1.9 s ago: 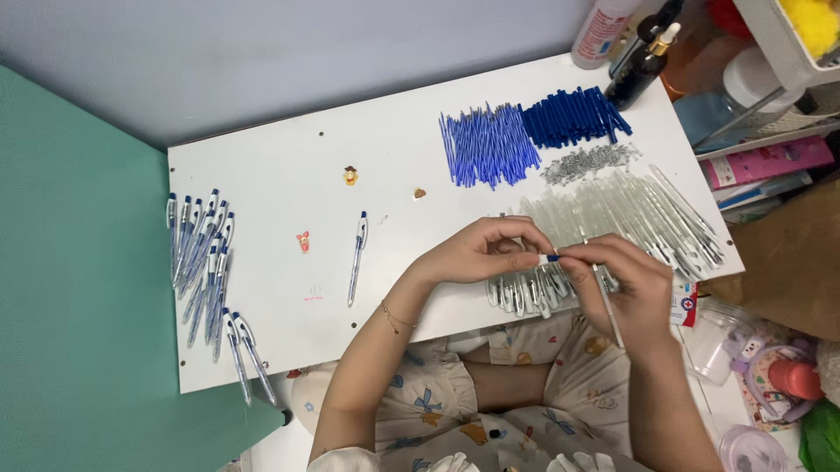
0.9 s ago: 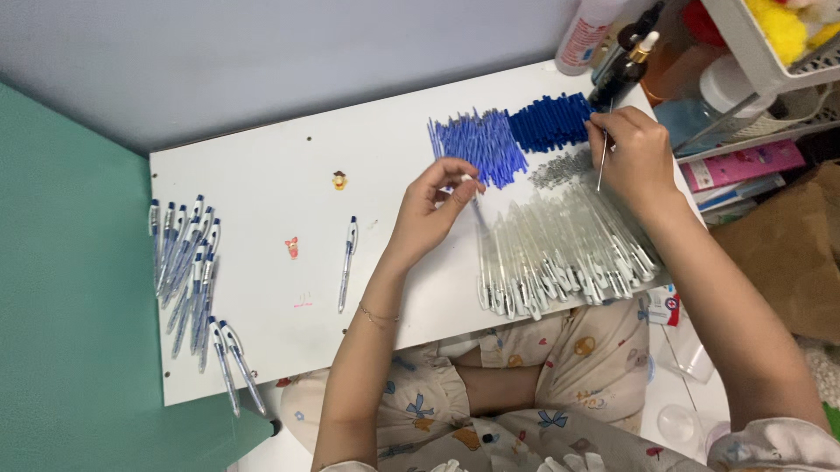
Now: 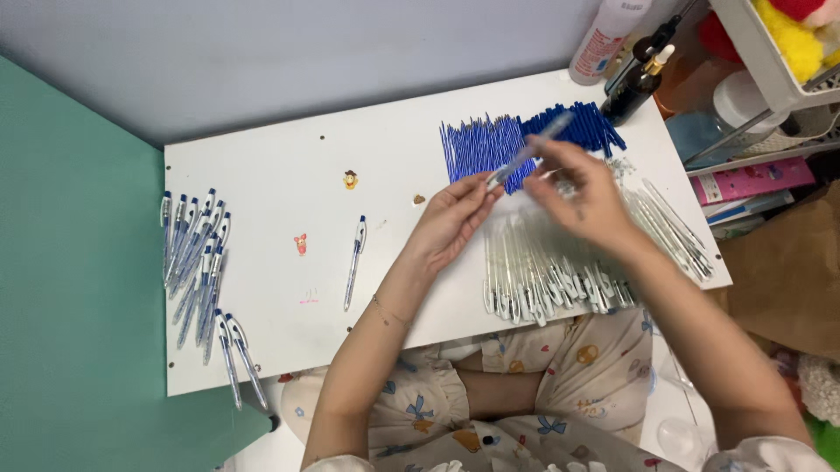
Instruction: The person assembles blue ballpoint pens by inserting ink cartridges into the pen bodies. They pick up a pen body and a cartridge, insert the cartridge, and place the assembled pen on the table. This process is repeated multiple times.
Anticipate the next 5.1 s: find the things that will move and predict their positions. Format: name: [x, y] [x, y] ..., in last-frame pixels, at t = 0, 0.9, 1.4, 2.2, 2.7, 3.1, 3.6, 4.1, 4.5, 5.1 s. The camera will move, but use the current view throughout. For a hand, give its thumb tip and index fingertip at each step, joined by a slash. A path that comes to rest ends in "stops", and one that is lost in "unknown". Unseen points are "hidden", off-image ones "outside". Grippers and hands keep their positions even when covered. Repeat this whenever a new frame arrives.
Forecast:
thin metal rod: hidden [623, 190] [596, 176] [567, 161] [550, 229] [535, 292] [536, 290] [598, 392] [609, 412] [641, 383]
clear pen with white clip: [528, 151] [608, 125] hidden hidden hidden hidden hidden hidden hidden hidden
clear pen with white clip: [356, 262] [356, 262] [356, 262] [356, 262] [356, 262] [359, 250] [376, 259] [492, 327] [511, 333] [545, 366]
blue ink refill: hidden [532, 183] [435, 148] [442, 149] hidden hidden hidden hidden hidden hidden
dark blue pen plunger: hidden hidden hidden hidden hidden hidden hidden [498, 293] [525, 304] [583, 352]
left hand: [485, 185]/[492, 174] [505, 206]/[511, 205] [425, 165]/[427, 170] [445, 168]/[444, 167] [440, 168]/[441, 164] [366, 259]/[353, 244] [373, 277]/[370, 269] [485, 358]/[495, 344] [497, 369]/[501, 356] [523, 382]/[534, 356]
right hand: [518, 185]/[520, 145] [561, 152]/[560, 151] [550, 254]/[549, 236] [595, 169]/[588, 160] [610, 240]/[602, 193] [532, 277]/[525, 265] [539, 287]/[524, 258] [533, 363]/[514, 345] [538, 365]/[522, 349] [592, 346]/[588, 338]

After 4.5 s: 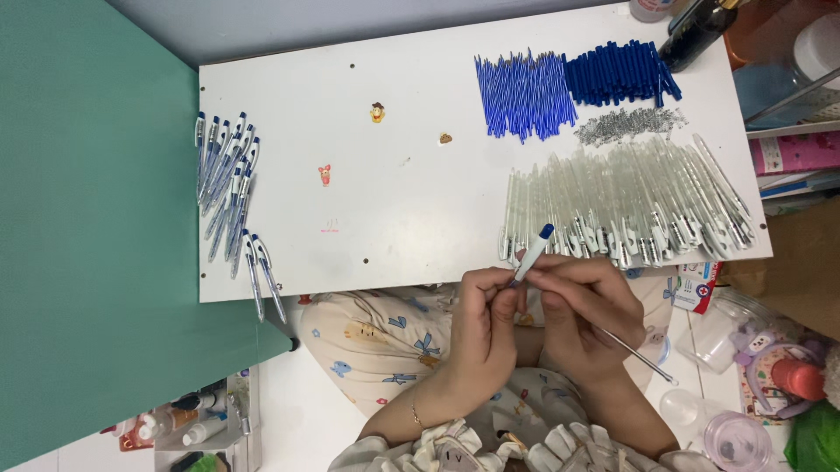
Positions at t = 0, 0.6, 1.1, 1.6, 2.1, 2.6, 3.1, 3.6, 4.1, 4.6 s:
thin metal rod: [617, 340] [657, 321] [735, 148] [661, 96] [670, 160] [685, 278] [677, 303] [716, 259] [695, 111] [689, 94]
clear pen with white clip: [528, 260] [556, 296] [480, 261] [469, 293] [493, 253] [613, 241] [621, 250] [698, 210] hidden hidden
blue ink refill: hidden hidden hidden hidden hidden [546, 275] [564, 263] [513, 187] [478, 80] [481, 78]
dark blue pen plunger: [546, 232] [600, 286] [693, 93] hidden hidden hidden hidden hidden hidden hidden
left hand: [509, 294]/[515, 282] [533, 310]/[549, 286] [479, 282]/[480, 235] [470, 275]/[472, 255] [467, 262]/[474, 242] [531, 282]/[546, 271] [532, 281]/[546, 272] [487, 226]/[498, 225] [469, 113]/[469, 119] [487, 104]/[480, 112]
right hand: [550, 290]/[537, 275] [610, 280]/[608, 274] [709, 104]/[708, 108] [666, 67]/[671, 67] [699, 68]/[687, 71] [630, 214]/[611, 212] [607, 256]/[605, 234] [669, 201]/[684, 239] [677, 110]/[676, 116] [691, 105]/[688, 107]

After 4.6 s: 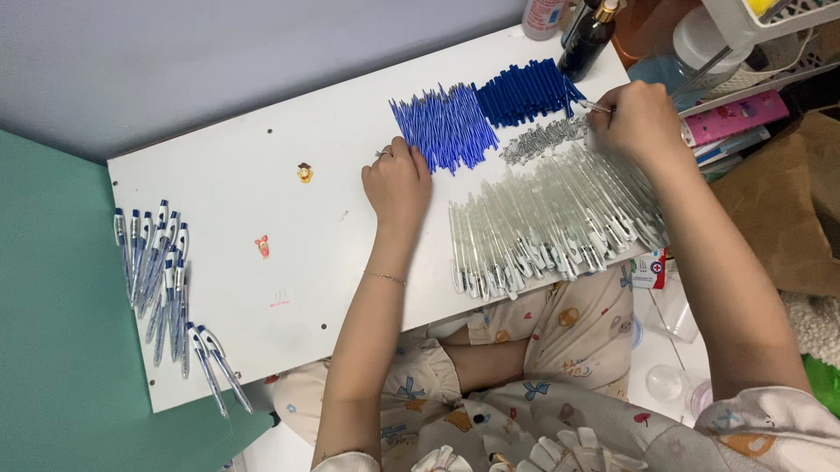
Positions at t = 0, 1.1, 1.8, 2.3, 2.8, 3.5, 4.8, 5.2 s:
thin metal rod: [595, 106] [628, 218] [654, 251] [674, 275] [659, 271] [659, 278] [647, 274] [632, 322]
clear pen with white clip: hidden hidden hidden hidden hidden hidden [297, 317] [353, 301]
clear pen with white clip: hidden hidden hidden hidden hidden [276, 265] [340, 267] [340, 267]
bunch of blue and white pens: [160, 278] [160, 278] [164, 278] [177, 296] [225, 337] [314, 288] [303, 244] [303, 244]
left hand: [410, 150]/[406, 158] [271, 271]/[239, 269] [227, 271]/[137, 302] [202, 273]/[159, 275] [233, 306]/[207, 320] [345, 273]/[300, 281] [308, 313]/[294, 316] [355, 324]/[353, 307]
right hand: [599, 116]/[597, 117] [611, 199]/[608, 191] [667, 229]/[665, 220] [641, 225]/[636, 216] [638, 236]/[633, 226] [638, 240]/[635, 233] [632, 246]/[629, 228] [591, 294]/[569, 272]

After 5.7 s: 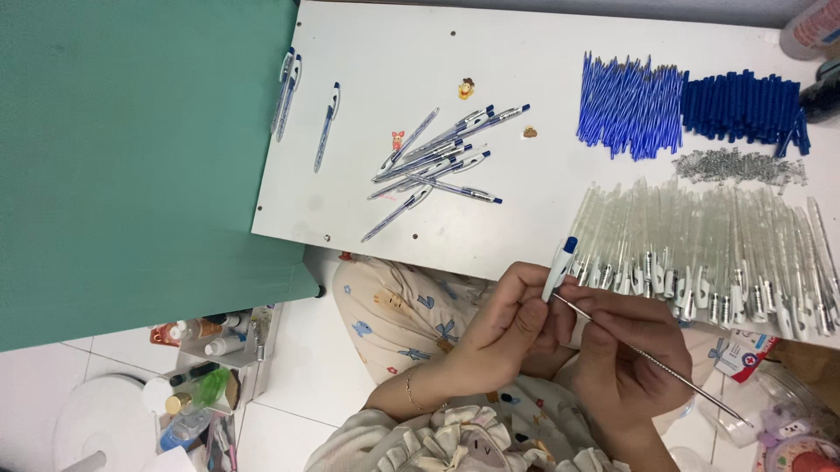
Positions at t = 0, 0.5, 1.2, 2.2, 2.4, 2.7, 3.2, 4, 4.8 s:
thin metal rod: [650, 358] [722, 376] [676, 381] [777, 246] [759, 146] [749, 117] [743, 118] [727, 330] outside
clear pen with white clip: [556, 275] [558, 297] [565, 328] [489, 278] [487, 289] [474, 289] [499, 288] [674, 273] outside
blue ink refill: hidden hidden hidden hidden hidden hidden hidden [584, 296] [569, 279]
dark blue pen plunger: [570, 245] [579, 275] [602, 330] [738, 148] [760, 118] hidden hidden hidden hidden
left hand: [542, 302]/[563, 296] [538, 317]/[558, 304] [517, 329]/[566, 314] [479, 297]/[495, 260] [479, 304]/[503, 270] [468, 302]/[489, 268] [471, 272]/[484, 271] [565, 300]/[584, 295] [568, 291]/[574, 293]
right hand: [598, 323]/[601, 320] [664, 327]/[648, 328] [616, 330]/[611, 329] [743, 195]/[740, 194] [751, 116]/[754, 108] [735, 107]/[740, 98] [715, 113]/[737, 96] [691, 263]/[653, 259] [799, 222]/[791, 229]

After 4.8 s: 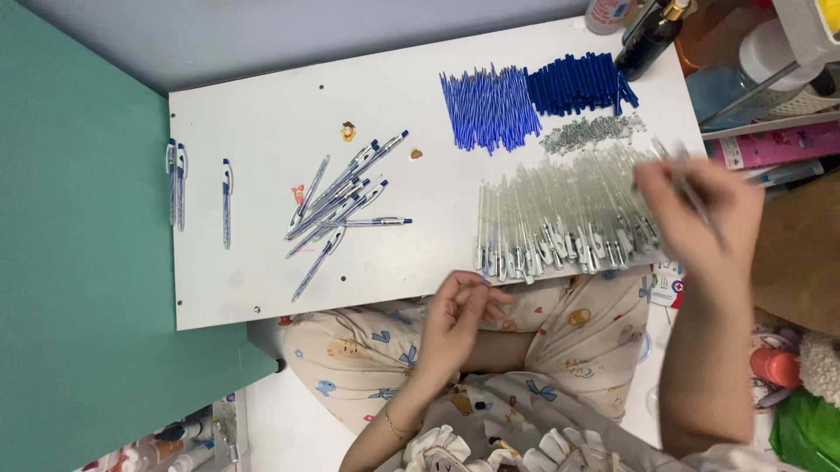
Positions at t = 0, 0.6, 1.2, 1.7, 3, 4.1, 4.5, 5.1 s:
thin metal rod: [700, 210] [645, 101] [648, 164] [652, 225] [592, 326] [636, 350] [682, 159] [621, 100]
clear pen with white clip: [680, 170] [695, 127] [707, 92] hidden hidden hidden hidden hidden
clear pen with white clip: [369, 222] [369, 222] [369, 222] [386, 223] [500, 280] [530, 337] [459, 295] [460, 299]
blue ink refill: [483, 278] [435, 90] [446, 103] hidden hidden hidden hidden hidden
dark blue pen plunger: hidden hidden hidden hidden [510, 248] [566, 330] [635, 107] hidden
left hand: [485, 289]/[491, 289] [435, 125]/[429, 138] [455, 126]/[444, 141] [374, 232]/[376, 208] [488, 303]/[508, 282] [508, 338]/[527, 326] [459, 311]/[463, 263] [433, 288]/[436, 284]
right hand: [633, 172]/[631, 180] [637, 111]/[665, 135] [703, 116]/[690, 119] [627, 217]/[632, 205] [548, 308]/[541, 306] [590, 329]/[581, 319] [640, 114]/[644, 119] [597, 88]/[602, 82]

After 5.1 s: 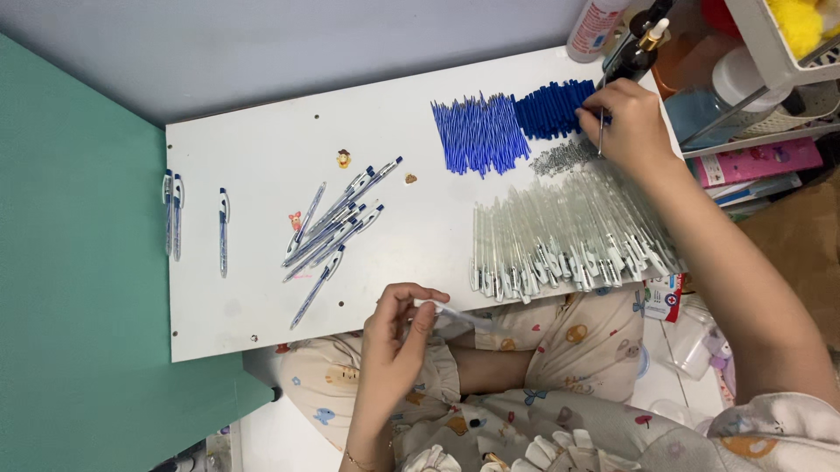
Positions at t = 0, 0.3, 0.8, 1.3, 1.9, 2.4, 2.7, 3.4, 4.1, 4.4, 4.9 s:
thin metal rod: [601, 121] [615, 158] [649, 281] [610, 295] [628, 133] [651, 189] [669, 232] [629, 224] [559, 332] [540, 343] [559, 366]
clear pen with white clip: [457, 315] [480, 281] [605, 243] [584, 261] [636, 181] [666, 134] [647, 185] hidden hidden hidden hidden
blue ink refill: hidden hidden [525, 299] [532, 284] [453, 205] [433, 122] [432, 121] [425, 138] stops
left hand: [430, 305]/[433, 301] [434, 287]/[439, 272] [507, 312]/[521, 296] [505, 306]/[519, 295] [451, 239]/[456, 244] [435, 146]/[431, 158] [440, 144]/[435, 152] [366, 206]/[365, 202] [419, 253]/[437, 261] [420, 266]/[441, 274] [430, 283]/[456, 290]
right hand: [578, 110]/[582, 104] [580, 134]/[571, 134] [602, 232]/[584, 233] [564, 261]/[558, 259] [612, 137]/[635, 158] [666, 147]/[654, 156] [649, 221]/[652, 198] [600, 225]/[611, 209] [511, 312]/[501, 311] [487, 322]/[479, 323] [496, 332]/[484, 329]

